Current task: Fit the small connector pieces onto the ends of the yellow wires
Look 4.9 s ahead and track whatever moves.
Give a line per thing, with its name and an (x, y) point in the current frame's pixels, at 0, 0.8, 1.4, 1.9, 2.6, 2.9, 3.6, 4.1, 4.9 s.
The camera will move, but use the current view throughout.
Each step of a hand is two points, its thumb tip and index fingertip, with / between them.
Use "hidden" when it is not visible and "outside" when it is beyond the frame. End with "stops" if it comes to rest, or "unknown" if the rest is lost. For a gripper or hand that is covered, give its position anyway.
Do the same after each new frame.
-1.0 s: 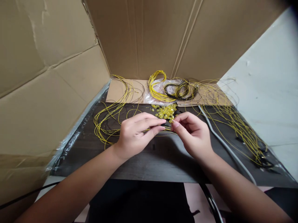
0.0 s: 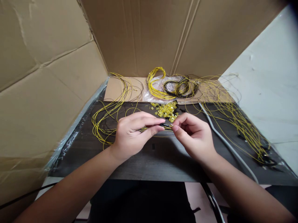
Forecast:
small black connector: (164, 125) (164, 125) (164, 125) (163, 125) (163, 124) (164, 126) (164, 128) (163, 127) (165, 132)
left hand: (163, 129)/(165, 122) (165, 129)/(167, 123) (165, 128)/(167, 123) (164, 129)/(166, 123) (163, 131)/(163, 121) (165, 132)/(165, 123) (167, 135)/(166, 126) (167, 133)/(165, 125) (169, 138)/(167, 130)
right hand: (172, 127)/(175, 131) (170, 127)/(173, 131) (173, 127)/(170, 119) (172, 132)/(170, 126) (174, 131)/(175, 126) (174, 131)/(175, 131) (174, 133)/(175, 135) (174, 132)/(175, 132) (177, 136)/(179, 136)

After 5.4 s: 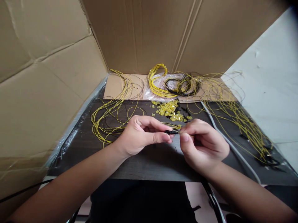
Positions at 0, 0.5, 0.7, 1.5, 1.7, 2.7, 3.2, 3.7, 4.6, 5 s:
small black connector: (168, 132) (168, 132) (168, 132) (167, 129) (167, 129) (165, 127) (164, 126) (165, 127) (163, 126) hidden
yellow and black wire pair: (116, 134) (117, 134) (116, 134) (116, 134) (116, 134) (114, 134) (113, 133) (114, 134) (153, 151) (146, 154)
left hand: (172, 140)/(169, 131) (172, 140)/(169, 131) (171, 140)/(169, 130) (169, 138)/(168, 128) (169, 138)/(168, 129) (169, 135)/(165, 125) (169, 132)/(166, 125) (169, 132)/(165, 127) (167, 135)/(163, 130) (163, 125)/(159, 128)
right hand: (180, 135)/(183, 136) (179, 136)/(182, 136) (179, 136)/(182, 136) (177, 133)/(179, 132) (177, 135)/(178, 131) (175, 132)/(175, 132) (175, 133)/(174, 130) (174, 133)/(173, 133) (168, 130)/(164, 124) (164, 126)/(161, 124)

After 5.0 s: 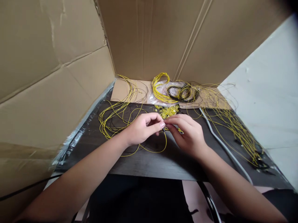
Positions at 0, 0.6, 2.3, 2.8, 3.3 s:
yellow and black wire pair: (151, 151) (147, 147) (222, 100) (216, 95) (171, 159)
left hand: (167, 125)/(163, 128) (164, 125)/(160, 128) (154, 113)/(154, 111) (153, 114)/(153, 110) (161, 122)/(160, 117)

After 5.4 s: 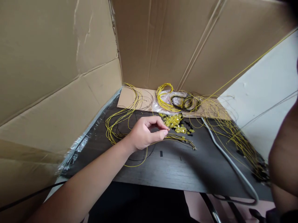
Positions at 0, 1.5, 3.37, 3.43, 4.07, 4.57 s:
yellow and black wire pair: hidden (223, 124) (242, 144) (242, 144) hidden hidden
left hand: (169, 134)/(166, 132) (166, 149)/(170, 151) (164, 129)/(166, 130) (161, 128)/(164, 129) (166, 141)/(160, 135) (168, 142)/(162, 133)

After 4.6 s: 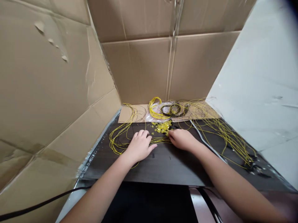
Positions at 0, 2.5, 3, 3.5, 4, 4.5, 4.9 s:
right hand: (170, 136)/(171, 138) (166, 142)/(166, 141) (168, 138)/(170, 140) (171, 138)/(173, 140) (177, 142)/(178, 143) (169, 143)/(170, 144) (165, 140)/(168, 143)

